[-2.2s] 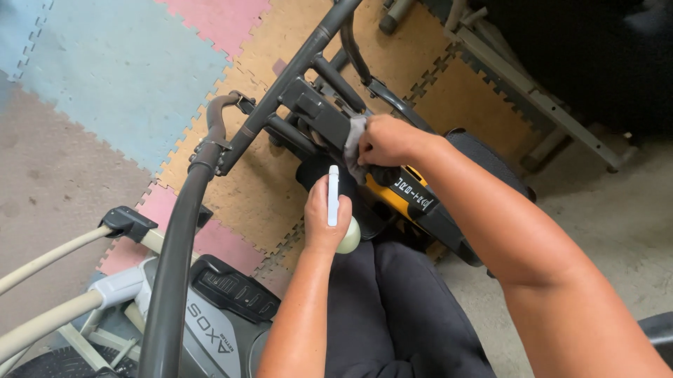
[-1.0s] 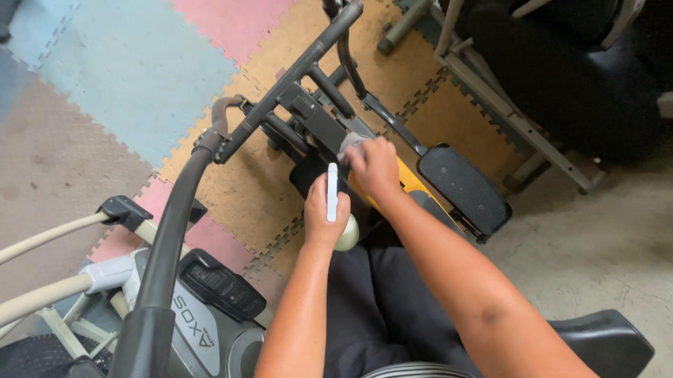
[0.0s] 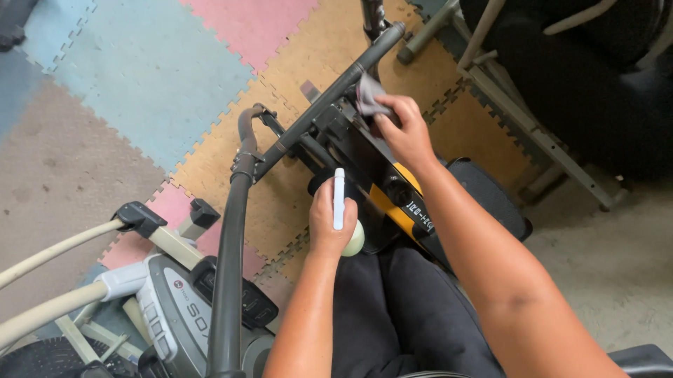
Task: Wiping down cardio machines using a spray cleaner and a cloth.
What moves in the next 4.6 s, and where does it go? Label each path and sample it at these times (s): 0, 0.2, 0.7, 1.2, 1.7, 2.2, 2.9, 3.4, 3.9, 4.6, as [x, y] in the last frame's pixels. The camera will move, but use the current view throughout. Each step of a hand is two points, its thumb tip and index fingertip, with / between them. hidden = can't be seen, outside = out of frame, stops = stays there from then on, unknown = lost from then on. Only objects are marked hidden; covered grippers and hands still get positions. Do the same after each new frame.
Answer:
spray bottle with white trigger: [344, 216] [350, 217] [391, 251] [384, 263] [387, 253] [396, 249] [536, 335] outside [632, 346] [579, 341]
gray and maroon cloth: [369, 97] [361, 89] [450, 172] [410, 194] [423, 201] [420, 169] [597, 332] [596, 351] [643, 341] [581, 341]
left hand: [345, 198]/[337, 178] [352, 199]/[344, 179] [400, 235]/[400, 213] [393, 249]/[393, 231] [395, 238]/[394, 219] [408, 235]/[411, 215] [567, 331]/[580, 316] [611, 376]/[631, 363] [672, 342]/outside [615, 333]/[626, 314]
right hand: [374, 127]/[369, 111] [365, 120]/[363, 99] [444, 183]/[443, 175] [412, 198]/[403, 202] [421, 204]/[412, 204] [433, 173]/[423, 167] [572, 358]/[592, 337] outside/[593, 361] [615, 369]/[633, 347] outside/[566, 361]

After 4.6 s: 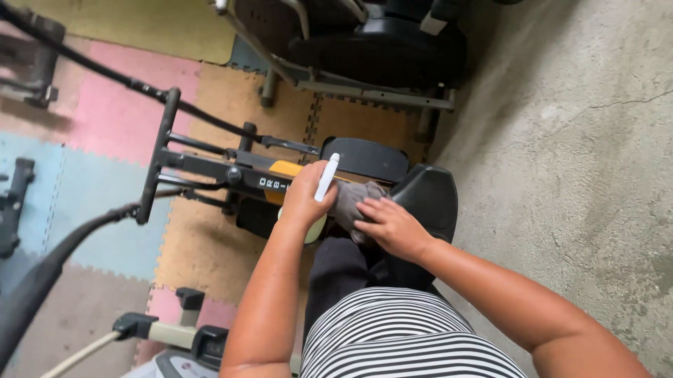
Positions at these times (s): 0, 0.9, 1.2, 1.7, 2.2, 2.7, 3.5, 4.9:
spray bottle with white trigger: [319, 200] [323, 277] [315, 282] [306, 286] [321, 291] [327, 286] [362, 292] outside
gray and maroon cloth: [356, 204] [334, 192] [393, 227] [365, 200] [373, 216] [397, 258] [418, 242] outside
left hand: [334, 182]/[331, 167] [337, 259]/[332, 242] [331, 263]/[328, 247] [323, 271]/[324, 257] [342, 280]/[344, 265] [347, 277]/[350, 262] [379, 284]/[389, 265] outside
right hand: [372, 234]/[355, 222] [341, 224]/[329, 215] [393, 254]/[382, 243] [363, 237]/[354, 229] [369, 245]/[357, 220] [397, 282]/[390, 273] [425, 260]/[425, 252] outside/[64, 362]

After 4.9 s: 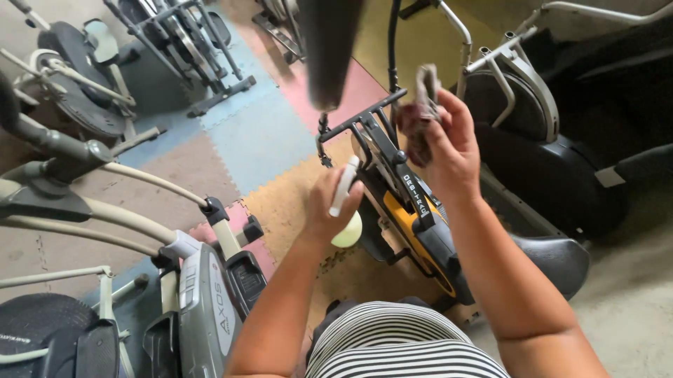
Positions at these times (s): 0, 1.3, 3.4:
spray bottle with white trigger: [344, 207] [323, 217] [352, 221]
gray and maroon cloth: [423, 110] [358, 109] [350, 98]
left hand: [360, 186]/[352, 171] [336, 177]/[323, 160] [353, 189]/[346, 163]
right hand: [434, 126]/[435, 97] [356, 121]/[344, 104] [391, 25]/[391, 35]

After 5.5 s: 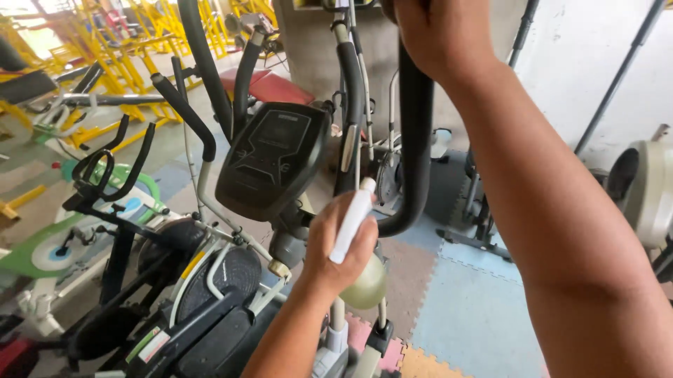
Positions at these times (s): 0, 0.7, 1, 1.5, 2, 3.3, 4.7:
spray bottle with white trigger: [357, 252] [404, 166] [404, 150] [386, 200] [395, 220] [375, 217] [415, 185]
gray and maroon cloth: hidden [435, 98] outside [393, 66] [416, 96] [397, 74] [414, 59]
left hand: [367, 218]/[368, 198] [429, 99]/[417, 94] [428, 76]/[411, 60] [392, 139]/[385, 128] [398, 165]/[392, 148] [390, 167]/[389, 150] [413, 143]/[408, 128]

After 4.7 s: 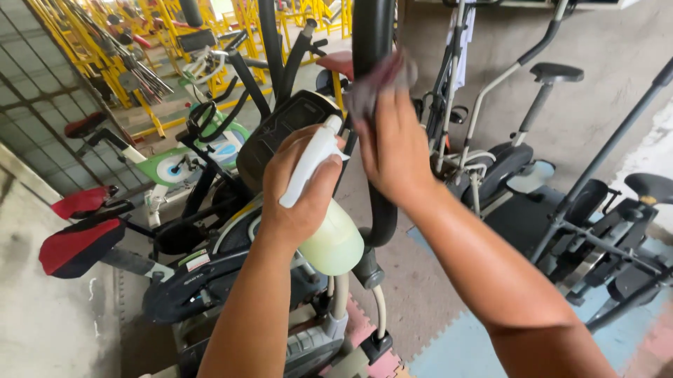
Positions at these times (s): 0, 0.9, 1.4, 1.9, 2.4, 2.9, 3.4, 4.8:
spray bottle with white trigger: [325, 203] [318, 214] [305, 216] [287, 218] [289, 226] [296, 241] [317, 250] [296, 261]
gray and maroon cloth: [381, 84] [395, 48] [387, 167] [338, 73] [381, 152] [383, 174] hidden [394, 185]
left hand: [334, 164]/[337, 149] [332, 173]/[337, 160] [320, 176]/[326, 166] [301, 184]/[310, 175] [305, 196]/[315, 187] [312, 208]/[321, 197] [331, 217]/[336, 205] [313, 242]/[321, 233]
right hand: [363, 126]/[386, 86] [369, 0]/[366, 10] [373, 200]/[374, 170] [342, 98]/[352, 77] [375, 197]/[360, 170] [376, 199]/[373, 160] unknown

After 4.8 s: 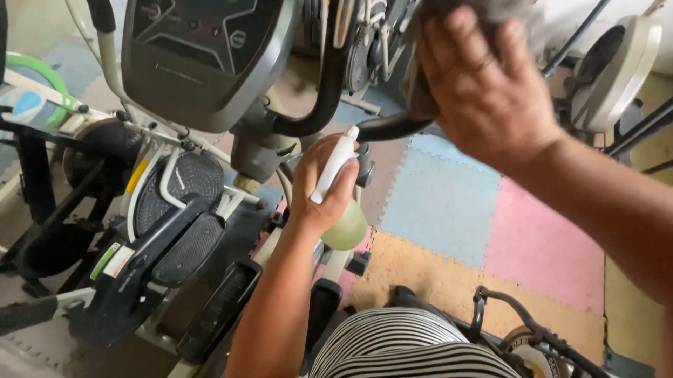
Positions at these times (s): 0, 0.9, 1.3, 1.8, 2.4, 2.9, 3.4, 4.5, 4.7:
spray bottle with white trigger: [340, 193] [340, 195] [321, 209] [330, 200] [338, 198] [322, 200] [309, 203] [326, 203] [328, 208]
gray and maroon cloth: [463, 42] [447, 54] [379, 118] [389, 105] [519, 38] [367, 157] [350, 131] [366, 194] [386, 180]
left hand: [350, 161]/[352, 147] [350, 166]/[351, 152] [332, 185]/[332, 172] [344, 174]/[347, 161] [354, 172]/[355, 158] [335, 177]/[334, 164] [321, 181]/[321, 168] [335, 181]/[332, 169] [335, 184]/[331, 174]
right hand: [436, 98]/[429, 46] [451, 104]/[431, 54] [361, 149]/[356, 123] [410, 135]/[396, 108] [443, 83]/[493, 47] [346, 156]/[349, 150] [336, 150]/[335, 138] [369, 200]/[362, 189] [384, 181]/[377, 180]

